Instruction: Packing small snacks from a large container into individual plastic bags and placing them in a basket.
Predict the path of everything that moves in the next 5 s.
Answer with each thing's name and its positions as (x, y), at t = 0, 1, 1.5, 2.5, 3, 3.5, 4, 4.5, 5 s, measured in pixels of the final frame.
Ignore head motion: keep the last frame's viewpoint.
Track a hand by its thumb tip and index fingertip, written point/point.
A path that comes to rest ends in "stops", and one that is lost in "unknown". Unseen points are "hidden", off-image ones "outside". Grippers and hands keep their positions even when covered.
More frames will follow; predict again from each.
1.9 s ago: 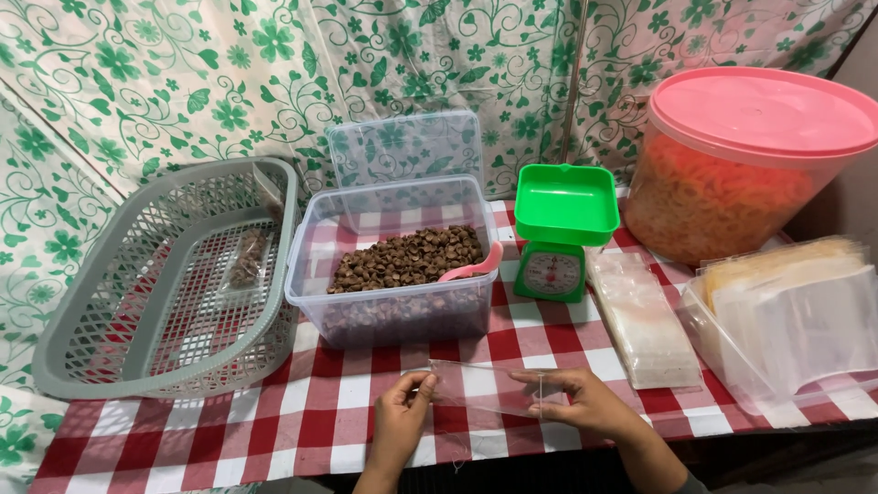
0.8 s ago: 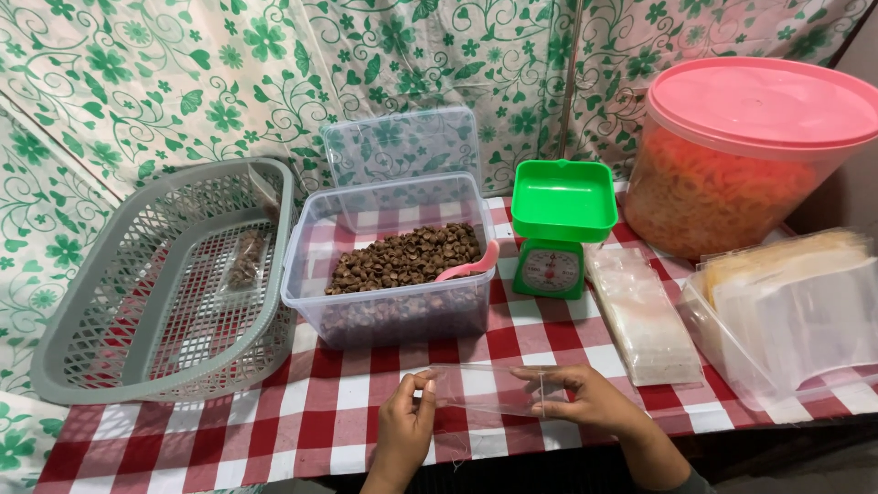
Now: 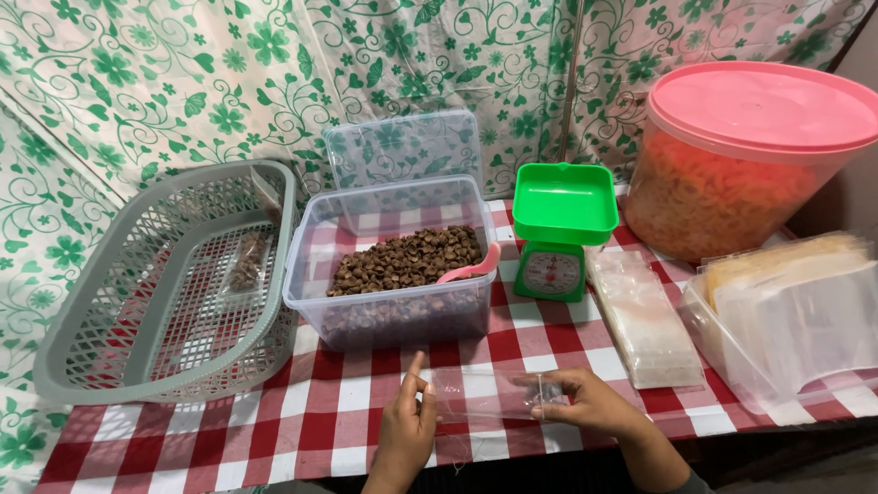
left hand: (430, 388)/(418, 353) (446, 411)/(448, 399) (436, 407)/(440, 400) (424, 409)/(428, 408) (430, 413)/(430, 409) (419, 409)/(424, 410) (418, 406)/(421, 407) (434, 415)/(429, 409) (433, 411)/(433, 412)
right hand: (531, 415)/(512, 381) (546, 410)/(523, 379) (544, 413)/(518, 382) (542, 420)/(519, 386) (542, 418)/(538, 409) (536, 419)/(508, 390) (536, 417)/(509, 384) (540, 418)/(512, 387) (541, 420)/(514, 391)

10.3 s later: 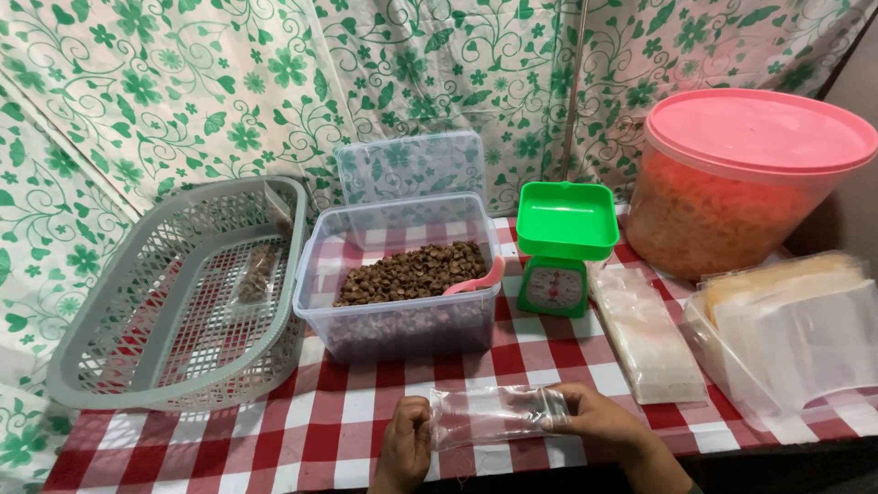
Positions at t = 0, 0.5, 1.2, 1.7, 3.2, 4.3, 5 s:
small clear plastic bag: (495, 414) (495, 415) (493, 414) (493, 415) (489, 414) (493, 417) (501, 374)
left hand: (424, 421)/(428, 421) (422, 422)/(427, 422) (420, 422)/(425, 421) (421, 422)/(426, 422) (416, 422)/(420, 421) (428, 428)/(429, 425) (409, 390)/(401, 363)
right hand: (542, 427)/(525, 406) (540, 427)/(520, 405) (537, 429)/(522, 406) (537, 428)/(518, 408) (532, 429)/(506, 399) (532, 431)/(506, 403) (549, 400)/(539, 377)

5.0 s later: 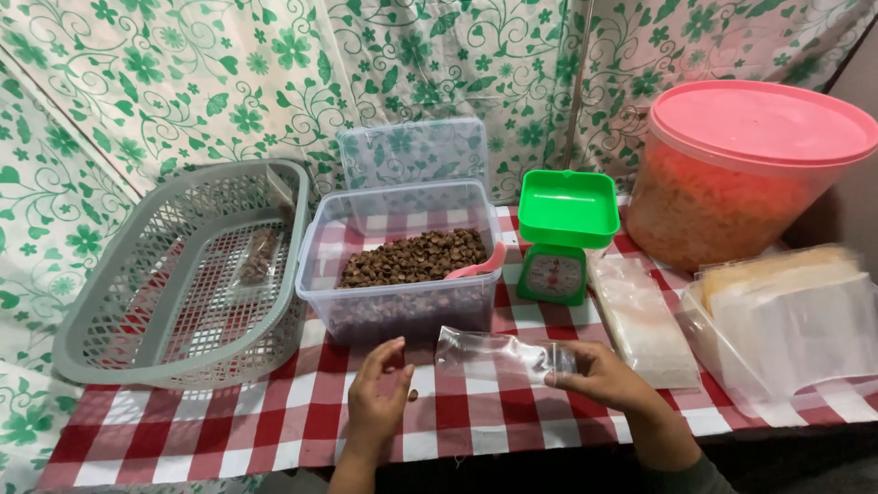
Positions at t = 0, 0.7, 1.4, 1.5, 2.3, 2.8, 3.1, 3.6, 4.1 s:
small clear plastic bag: (499, 357) (467, 355) (360, 216) (365, 218) (377, 224) stops
pink plastic scoop: (477, 268) (477, 268) (461, 272) (461, 272) (429, 240) (424, 265) stops
left hand: (410, 370)/(402, 344) (496, 384)/(486, 325) (401, 222)/(337, 184) (402, 226)/(343, 189) (407, 233)/(363, 209) stops
right hand: (546, 383)/(537, 361) (502, 373)/(499, 369) (458, 273)/(459, 253) (467, 278)/(470, 260) (450, 230)/(455, 235) (436, 257)/(442, 257) (432, 266)/(435, 267) stops

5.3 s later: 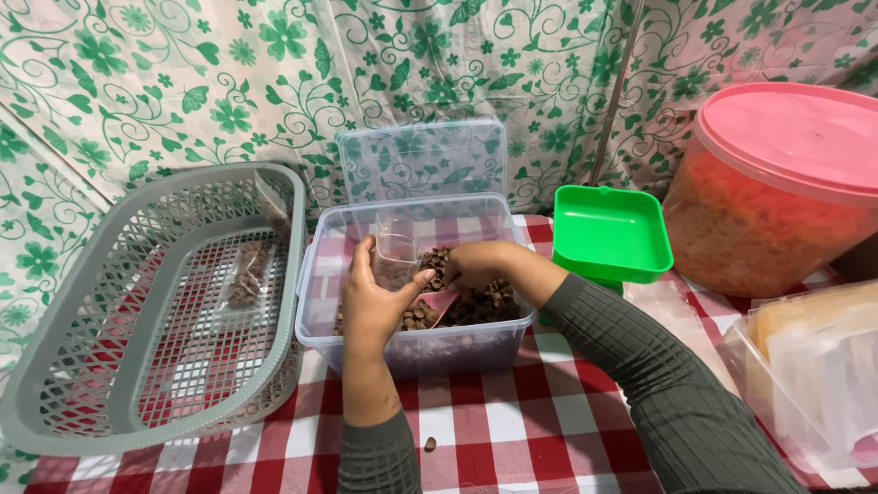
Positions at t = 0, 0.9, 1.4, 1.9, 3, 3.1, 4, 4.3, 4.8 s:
pink plastic scoop: (440, 301) (442, 301) (435, 290) (458, 237) (405, 191) (426, 168) (437, 299) (420, 306) (461, 222)
right hand: (450, 292)/(448, 294) (451, 290)/(448, 294) (447, 277)/(448, 283) (473, 229)/(476, 237) (443, 205)/(442, 207) (471, 171)/(467, 178) (458, 296)/(460, 297) (434, 299)/(435, 310) (499, 214)/(487, 222)

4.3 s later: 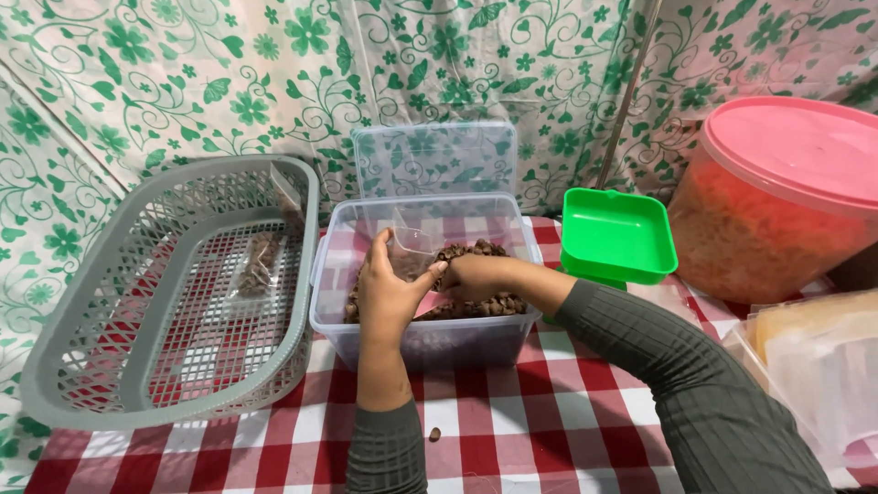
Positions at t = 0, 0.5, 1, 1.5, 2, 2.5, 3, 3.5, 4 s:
pink plastic scoop: (432, 299) (478, 218) (462, 199) (454, 211) (453, 283) (447, 291) (441, 293) (440, 291) (443, 284)
right hand: (447, 292)/(447, 303) (515, 211)/(502, 219) (499, 179)/(504, 195) (485, 212)/(487, 222) (476, 280)/(479, 285) (460, 292)/(466, 294) (453, 297)/(450, 298) (450, 293)/(447, 294) (452, 285)/(452, 287)

